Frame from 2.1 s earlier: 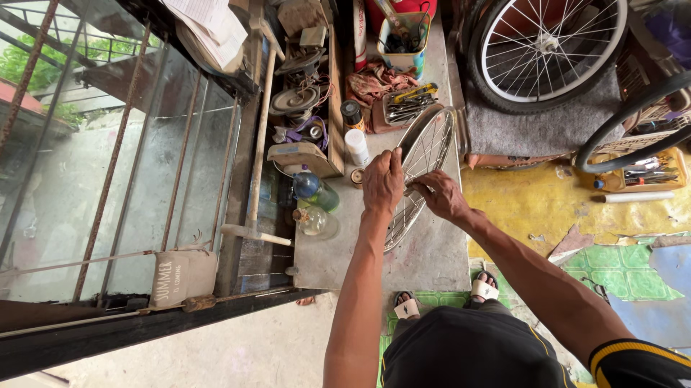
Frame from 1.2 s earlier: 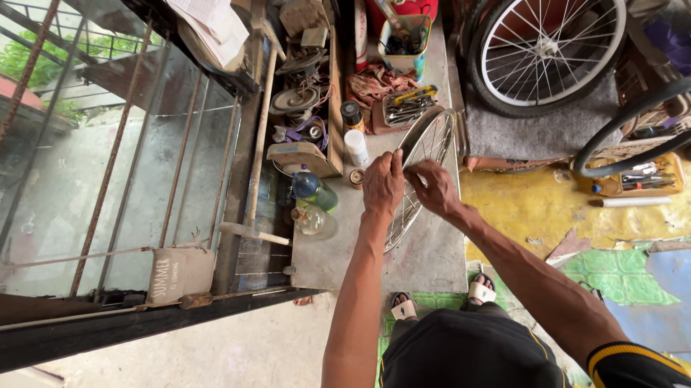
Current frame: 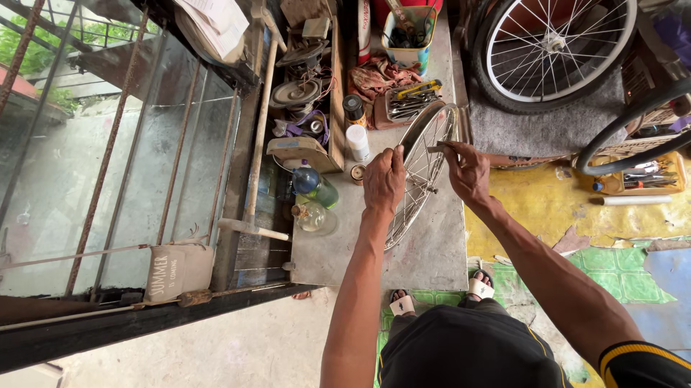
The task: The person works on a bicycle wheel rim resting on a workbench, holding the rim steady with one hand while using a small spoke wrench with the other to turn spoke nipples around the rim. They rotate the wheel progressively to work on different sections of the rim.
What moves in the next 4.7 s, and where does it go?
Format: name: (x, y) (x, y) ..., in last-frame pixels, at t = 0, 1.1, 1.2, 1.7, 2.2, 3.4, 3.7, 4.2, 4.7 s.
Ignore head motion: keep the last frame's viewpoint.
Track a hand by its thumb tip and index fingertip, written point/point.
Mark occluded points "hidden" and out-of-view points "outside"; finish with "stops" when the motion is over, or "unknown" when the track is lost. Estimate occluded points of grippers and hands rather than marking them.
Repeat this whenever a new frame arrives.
small dark spoke wrench: (436, 149) (432, 140) (428, 140) (431, 138) (429, 138) (442, 133) (444, 124) (442, 124) (444, 152)
right hand: (448, 146)/(442, 147) (428, 135)/(431, 137) (426, 136)/(428, 136) (429, 138)/(432, 135) (429, 137)/(431, 137) (446, 125)/(439, 133) (443, 119)/(439, 126) (441, 118)/(437, 126) (452, 148)/(444, 150)

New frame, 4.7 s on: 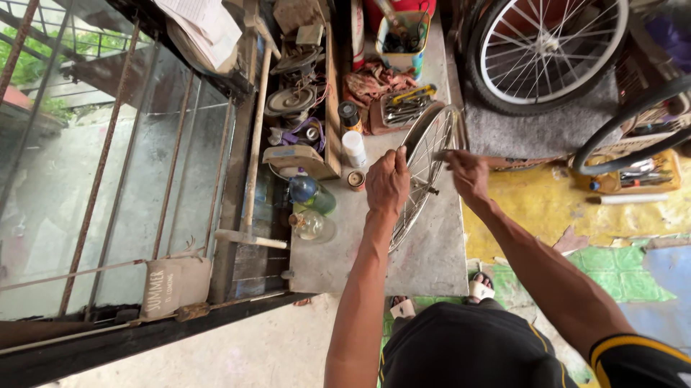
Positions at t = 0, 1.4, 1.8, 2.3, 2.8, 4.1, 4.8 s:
small dark spoke wrench: (441, 156) (436, 143) (428, 154) (425, 156) (428, 155) (456, 157) (450, 146)
left hand: (402, 147)/(399, 164) (408, 149)/(405, 166) (411, 146)/(408, 163) (412, 140)/(409, 160) (421, 132)/(410, 129) (430, 128)/(427, 133) (433, 126)/(427, 135)
right hand: (448, 152)/(441, 154) (434, 141)/(435, 140) (434, 153)/(433, 153) (431, 158)/(429, 154) (430, 155)/(428, 151) (454, 157)/(455, 154) (452, 142)/(449, 145)

